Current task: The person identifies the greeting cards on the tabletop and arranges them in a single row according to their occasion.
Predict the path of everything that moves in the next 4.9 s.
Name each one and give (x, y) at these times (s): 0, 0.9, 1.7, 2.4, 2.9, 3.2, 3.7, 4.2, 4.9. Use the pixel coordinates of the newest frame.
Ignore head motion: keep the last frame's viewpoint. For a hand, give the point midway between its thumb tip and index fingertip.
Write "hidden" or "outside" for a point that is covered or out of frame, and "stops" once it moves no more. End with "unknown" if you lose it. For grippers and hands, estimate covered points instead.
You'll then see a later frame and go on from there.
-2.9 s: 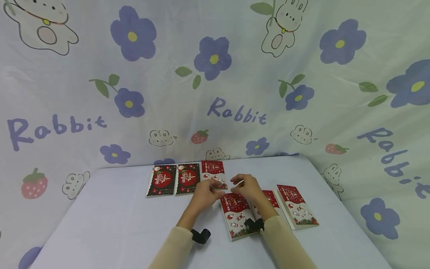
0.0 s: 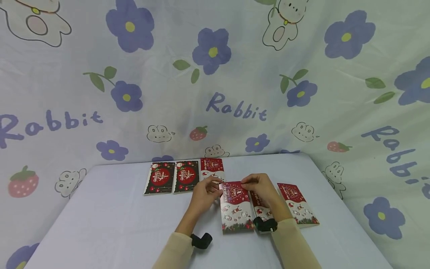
red and white Christmas card: (236, 206) (242, 198) (228, 187) (227, 185) (231, 179) (234, 172) stops
left hand: (215, 188) (224, 196) (210, 185) (209, 185) (212, 179) (215, 172) (218, 168) (220, 170) (221, 174)
right hand: (235, 185) (243, 180) (231, 184) (231, 183) (233, 176) (236, 170) (237, 167) (237, 168) (238, 171)

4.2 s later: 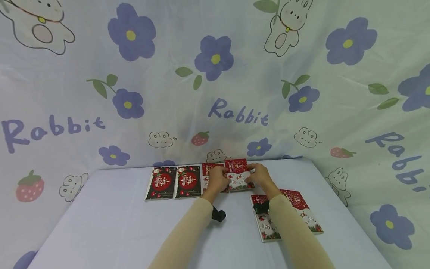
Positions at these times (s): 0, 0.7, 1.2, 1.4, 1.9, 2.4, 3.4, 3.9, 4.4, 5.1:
left hand: (222, 176) (223, 180) (223, 181) (223, 181) (224, 178) (238, 190) (246, 199) (246, 201) (246, 203) (245, 198)
right hand: (239, 174) (240, 177) (240, 178) (240, 177) (245, 174) (256, 183) (267, 193) (267, 193) (267, 193) (264, 191)

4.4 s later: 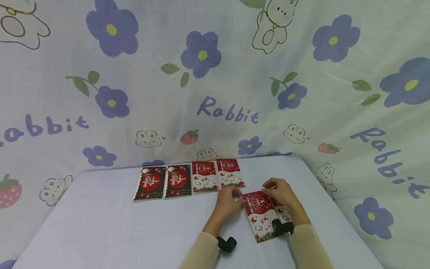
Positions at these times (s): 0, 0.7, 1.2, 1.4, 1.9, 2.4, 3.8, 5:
red and white Christmas card: (262, 215) (260, 211) (260, 202) (261, 199) (255, 194) (246, 187) (254, 168) (251, 171)
left hand: (236, 200) (235, 195) (241, 194) (244, 197) (238, 191) (229, 187) (238, 174) (241, 177)
right hand: (257, 190) (254, 188) (260, 180) (263, 179) (258, 178) (252, 184) (256, 168) (254, 173)

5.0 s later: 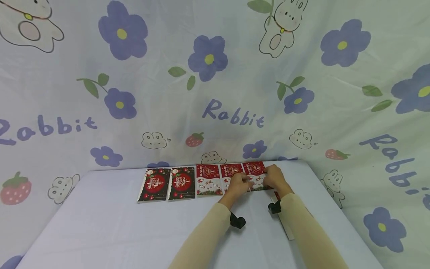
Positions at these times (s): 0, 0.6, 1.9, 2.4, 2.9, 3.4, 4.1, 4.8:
red and white Christmas card: (289, 215) (289, 215) (289, 215) (295, 215) (294, 217) (293, 213) (291, 211) (281, 199)
left hand: (245, 181) (247, 180) (271, 197) (274, 201) (272, 203) (269, 197) (267, 197) (257, 187)
right hand: (259, 177) (258, 178) (282, 185) (289, 195) (285, 198) (288, 192) (286, 189) (281, 194)

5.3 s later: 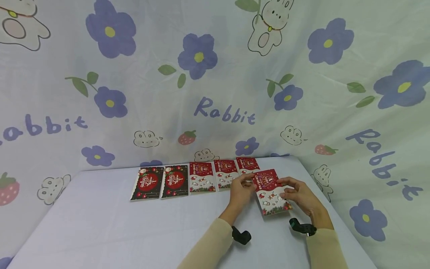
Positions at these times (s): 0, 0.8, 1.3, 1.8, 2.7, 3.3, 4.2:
red and white Christmas card: (271, 192) (271, 190) (272, 189) (275, 177) (274, 169) stops
left hand: (249, 182) (255, 191) (256, 190) (257, 180) (263, 176) stops
right hand: (272, 189) (273, 187) (274, 187) (277, 176) (277, 171) (276, 174) (275, 175)

